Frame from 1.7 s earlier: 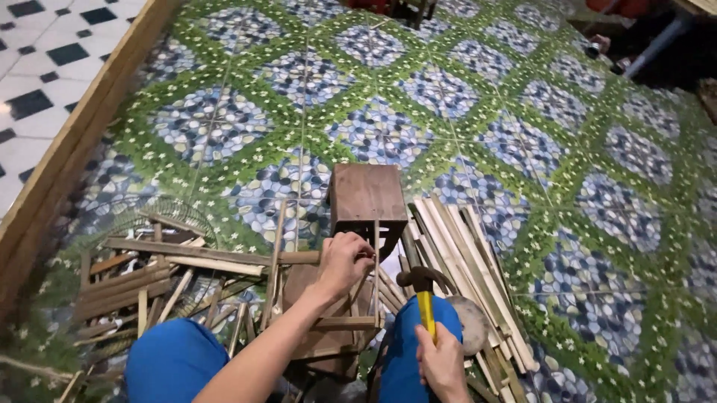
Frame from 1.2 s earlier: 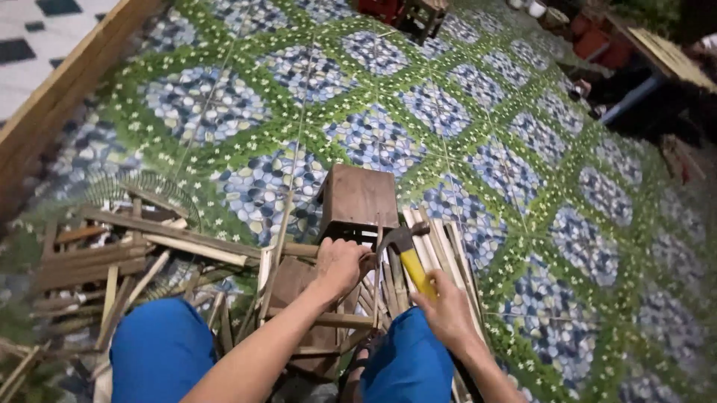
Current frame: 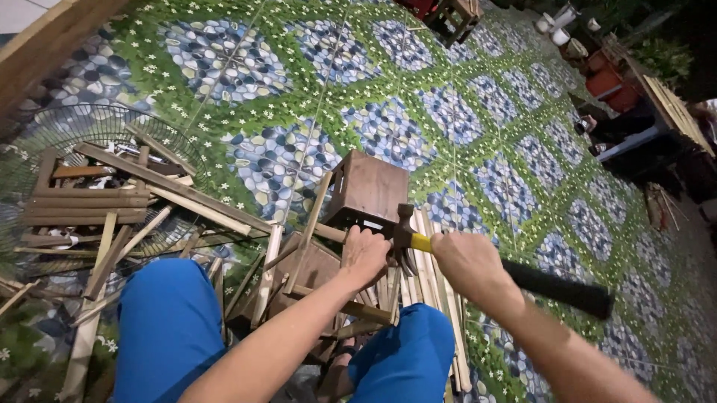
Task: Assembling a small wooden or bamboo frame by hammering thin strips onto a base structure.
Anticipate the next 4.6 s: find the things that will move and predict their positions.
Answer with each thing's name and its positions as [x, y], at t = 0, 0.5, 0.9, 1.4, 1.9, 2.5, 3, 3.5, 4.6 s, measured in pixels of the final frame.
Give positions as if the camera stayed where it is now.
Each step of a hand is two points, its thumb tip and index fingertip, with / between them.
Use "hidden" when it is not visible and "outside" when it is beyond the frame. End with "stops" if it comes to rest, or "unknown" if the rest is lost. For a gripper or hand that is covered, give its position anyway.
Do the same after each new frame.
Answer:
claw hammer with yellow and black handle: [448, 251] [454, 227] [452, 225] [450, 244] [466, 261] [408, 251] [404, 240] [456, 250] [455, 232]
left hand: [382, 253]/[381, 255] [395, 263]/[393, 265] [402, 268]/[396, 265] [389, 251]/[385, 253] [392, 259]/[389, 254] [381, 257]/[387, 252] [379, 258]/[385, 255] [383, 258]/[382, 254] [393, 259]/[391, 261]
right hand: [455, 256]/[449, 256] [453, 240]/[446, 233] [460, 231]/[457, 233] [458, 251]/[454, 246] [455, 272]/[454, 267] [395, 258]/[398, 256] [392, 256]/[399, 254] [448, 262]/[455, 246] [448, 245]/[450, 234]

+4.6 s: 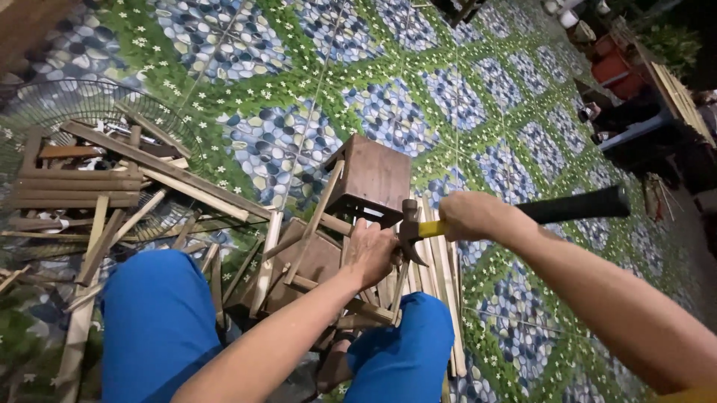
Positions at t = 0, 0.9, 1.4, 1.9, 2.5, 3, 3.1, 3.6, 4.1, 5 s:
claw hammer with yellow and black handle: [459, 225] [457, 228] [432, 254] [401, 246] [416, 231] [410, 236] [410, 235] [408, 234] [409, 236] [446, 252]
left hand: [394, 252]/[392, 254] [397, 251]/[392, 252] [391, 256]/[392, 250] [360, 216]/[370, 215] [381, 242]/[378, 240] [376, 251]/[379, 245] [376, 251]/[379, 245] [380, 248]/[380, 245] [393, 233]/[384, 241] [389, 242]/[387, 242]
right hand: [452, 238]/[454, 227] [453, 238]/[460, 236] [408, 259]/[412, 252] [407, 255]/[405, 247] [416, 240]/[409, 233] [412, 249]/[405, 237] [412, 249]/[403, 238] [411, 246]/[405, 239] [401, 245]/[402, 244] [428, 259]/[436, 251]

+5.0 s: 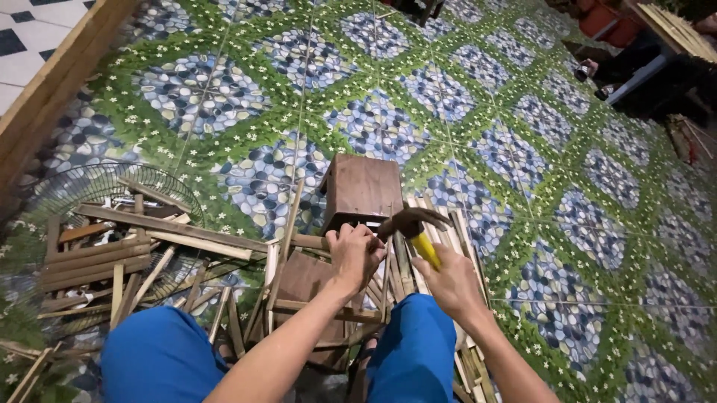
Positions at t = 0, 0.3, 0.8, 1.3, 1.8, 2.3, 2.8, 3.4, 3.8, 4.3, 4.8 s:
claw hammer with yellow and black handle: [427, 251] [396, 233] [397, 235] [395, 235] [419, 248] [413, 240] [396, 235] [418, 235] [429, 245] [430, 242] [417, 244]
right hand: [409, 261]/[419, 251] [381, 247]/[389, 247] [390, 248]/[389, 252] [387, 248]/[385, 246] [410, 256]/[412, 268] [394, 253]/[402, 255] [379, 250]/[383, 249] [404, 243]/[410, 240] [418, 261]/[426, 248] [417, 256]/[423, 243] [407, 261]/[414, 248]

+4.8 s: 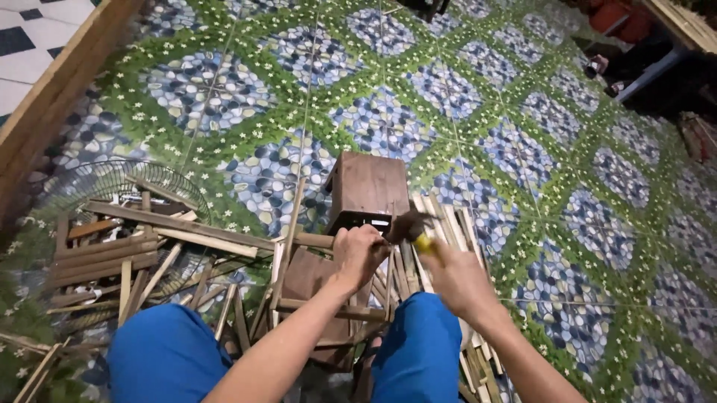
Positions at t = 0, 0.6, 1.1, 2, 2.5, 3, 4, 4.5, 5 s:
claw hammer with yellow and black handle: [425, 244] [441, 248] [429, 262] [441, 269] [422, 265] [418, 266] [421, 272] [429, 277] [433, 276]
left hand: [389, 247]/[383, 250] [384, 243]/[388, 247] [387, 246]/[387, 241] [377, 247]/[387, 242] [381, 244]/[381, 257] [371, 236]/[376, 255] [361, 241]/[380, 239] stops
right hand: [415, 261]/[422, 248] [432, 259]/[429, 248] [426, 271]/[428, 264] [437, 276]/[437, 279] [422, 272]/[420, 258] [415, 273]/[414, 254] [414, 279]/[417, 273] [420, 282]/[424, 277] [421, 279]/[423, 275]

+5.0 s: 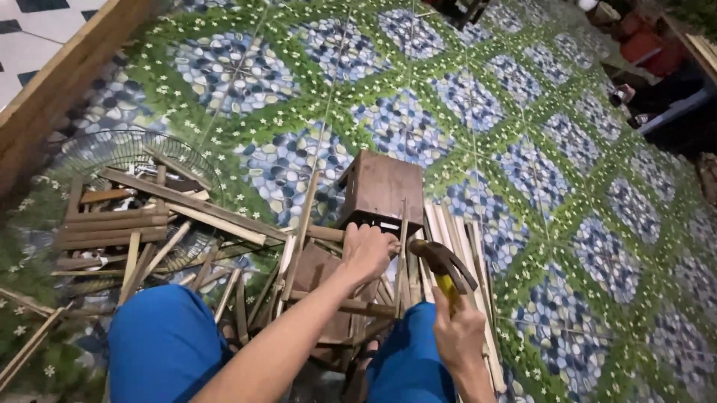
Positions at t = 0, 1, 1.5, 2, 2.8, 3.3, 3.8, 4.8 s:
claw hammer with yellow and black handle: [448, 289] [441, 279] [438, 268] [446, 294] [452, 288] [449, 277] [476, 259] [468, 267]
left hand: [382, 243]/[396, 243] [377, 247]/[380, 254] [381, 251]/[379, 260] [380, 250]/[378, 257] stops
right hand: [436, 291]/[438, 286] [433, 284]/[435, 281] [436, 277]/[436, 267] [431, 299]/[430, 297] [442, 294]/[437, 284] [439, 282]/[435, 282] [463, 266]/[460, 255] [454, 274]/[454, 261]

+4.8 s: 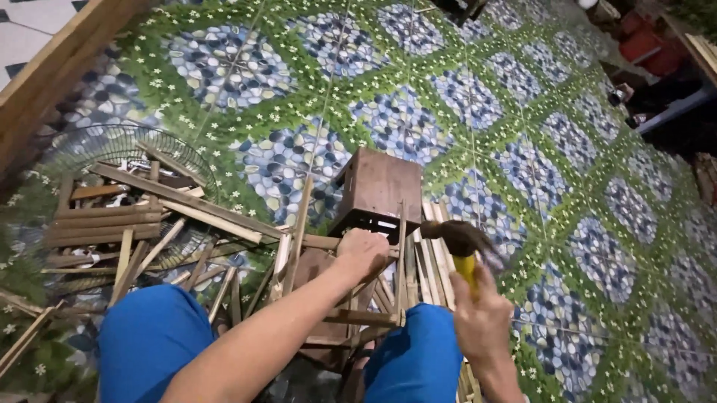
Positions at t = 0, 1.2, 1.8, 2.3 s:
claw hammer with yellow and black handle: [466, 270] [448, 264] [477, 320] [455, 334]
left hand: [373, 247]/[374, 254] [377, 252]/[376, 258] [389, 267]/[387, 258] [394, 268]/[395, 255]
right hand: [453, 277]/[453, 263] [438, 274]/[442, 266] [468, 313]/[461, 310] [448, 327]/[441, 324]

